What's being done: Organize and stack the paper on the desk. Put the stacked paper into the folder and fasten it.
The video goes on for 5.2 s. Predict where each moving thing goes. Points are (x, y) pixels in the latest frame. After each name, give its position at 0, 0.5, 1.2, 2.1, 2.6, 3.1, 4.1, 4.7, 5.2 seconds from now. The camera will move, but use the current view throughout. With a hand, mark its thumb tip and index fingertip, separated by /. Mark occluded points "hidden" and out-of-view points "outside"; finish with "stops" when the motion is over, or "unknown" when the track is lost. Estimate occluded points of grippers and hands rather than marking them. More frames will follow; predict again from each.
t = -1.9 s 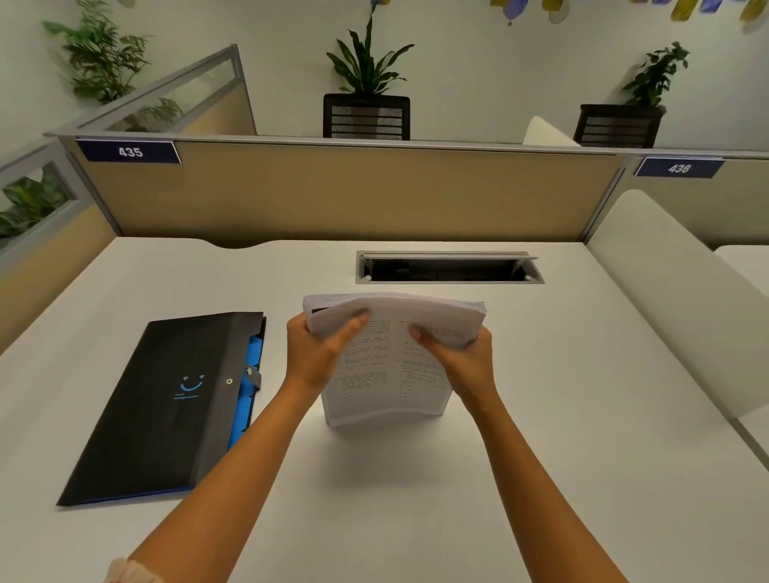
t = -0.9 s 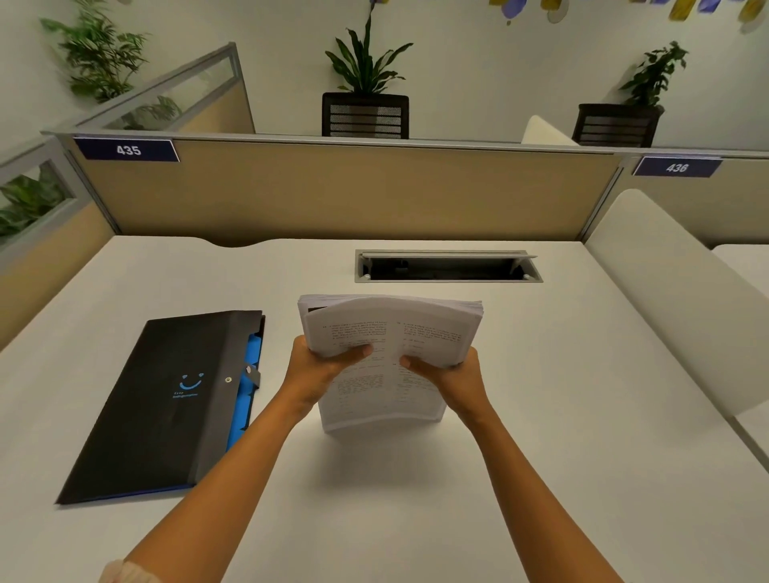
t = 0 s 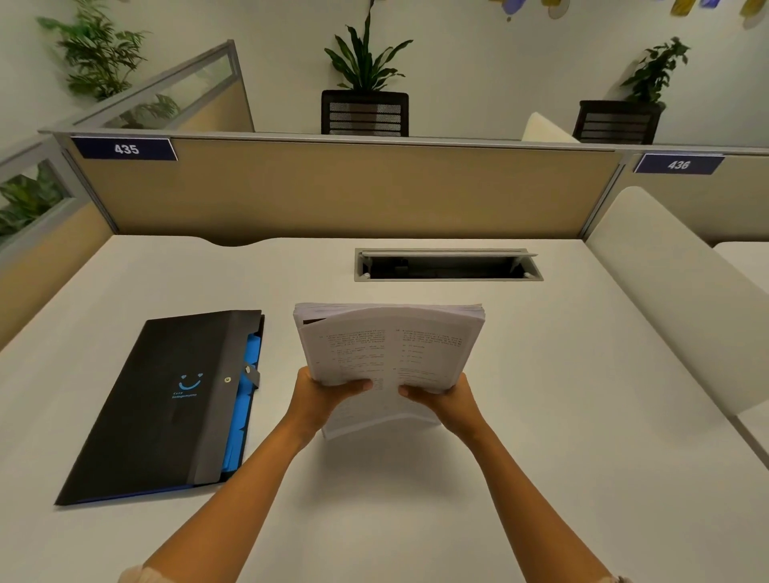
stack of printed white paper: (387, 370) (389, 349) (427, 385) stops
black and blue smiley folder: (175, 398) (175, 398) (175, 398) (175, 398) (175, 398) (190, 395) (280, 401) (284, 401) (288, 400)
left hand: (370, 382)/(358, 345) (371, 392)/(358, 372) (403, 412)/(379, 399) (304, 366)/(282, 348) (245, 408)/(180, 395) (224, 403)/(206, 381) (304, 401)/(288, 359) (309, 405)/(302, 355) (312, 399)/(305, 354)
right hand: (399, 387)/(410, 349) (403, 397)/(411, 375) (446, 412)/(462, 405) (449, 380)/(468, 361) (401, 383)/(413, 359) (373, 385)/(374, 366) (291, 448)/(281, 398) (334, 381)/(326, 375) (445, 389)/(497, 380)

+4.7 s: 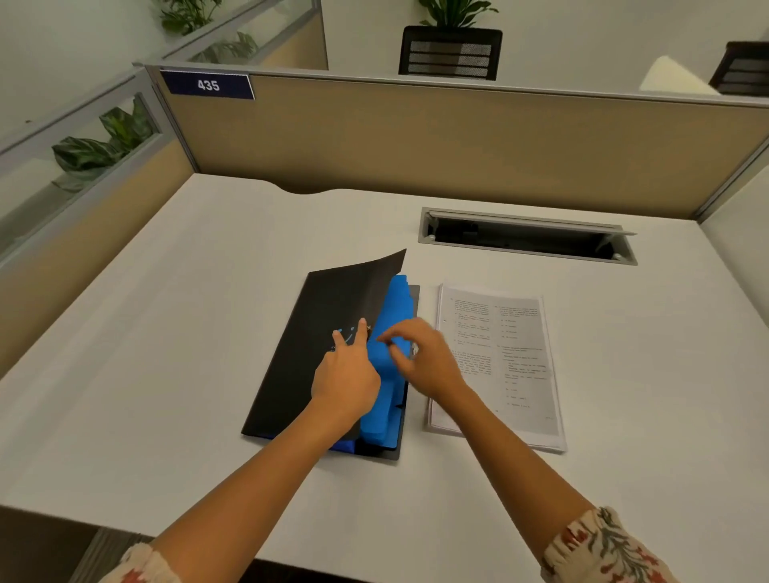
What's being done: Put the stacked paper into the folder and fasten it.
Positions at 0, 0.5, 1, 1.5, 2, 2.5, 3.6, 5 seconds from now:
stack of printed white paper: (494, 362) (494, 362) (493, 363) (492, 362) (505, 341) (466, 352) (436, 364) hidden
black and blue smiley folder: (340, 357) (343, 356) (349, 355) (349, 354) (349, 352) (356, 355) (391, 369) (403, 377)
left hand: (363, 363)/(360, 313) (365, 358)/(363, 312) (368, 356)/(368, 313) (369, 352)/(368, 311) (369, 345)/(365, 305) (385, 352)/(378, 311) (428, 360)/(424, 324) (450, 414)/(442, 386)
right hand: (389, 343)/(382, 336) (503, 369)/(564, 369) (500, 368)/(542, 366) (543, 367)/(538, 367) (552, 350)/(543, 347) (516, 338)/(508, 336) (418, 359)/(430, 343) (454, 371)/(457, 364)

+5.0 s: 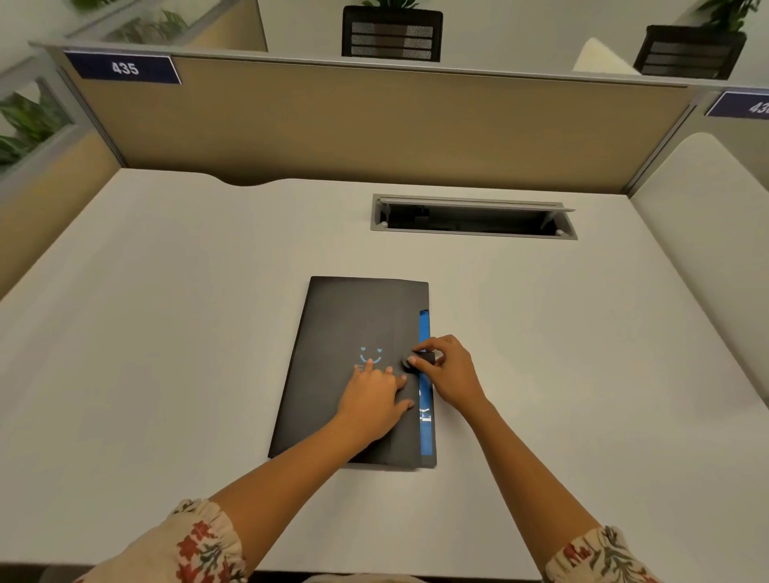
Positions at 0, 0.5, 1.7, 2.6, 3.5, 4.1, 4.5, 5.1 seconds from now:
black and blue smiley folder: (361, 367) (361, 366) (362, 366) (362, 367) (344, 287) (310, 226) (314, 222) (316, 219)
left hand: (410, 398)/(401, 372) (407, 399)/(399, 376) (406, 400)/(402, 374) (344, 380)/(275, 354) (314, 327)/(294, 319) (285, 249)/(257, 242) (289, 248)/(261, 232) (316, 249)/(302, 237)
right hand: (412, 356)/(415, 349) (408, 357)/(411, 351) (406, 357)/(436, 342) (406, 367)/(434, 353) (383, 293)/(393, 280) (340, 261)/(359, 244) (346, 258)/(364, 243) (332, 271)/(342, 246)

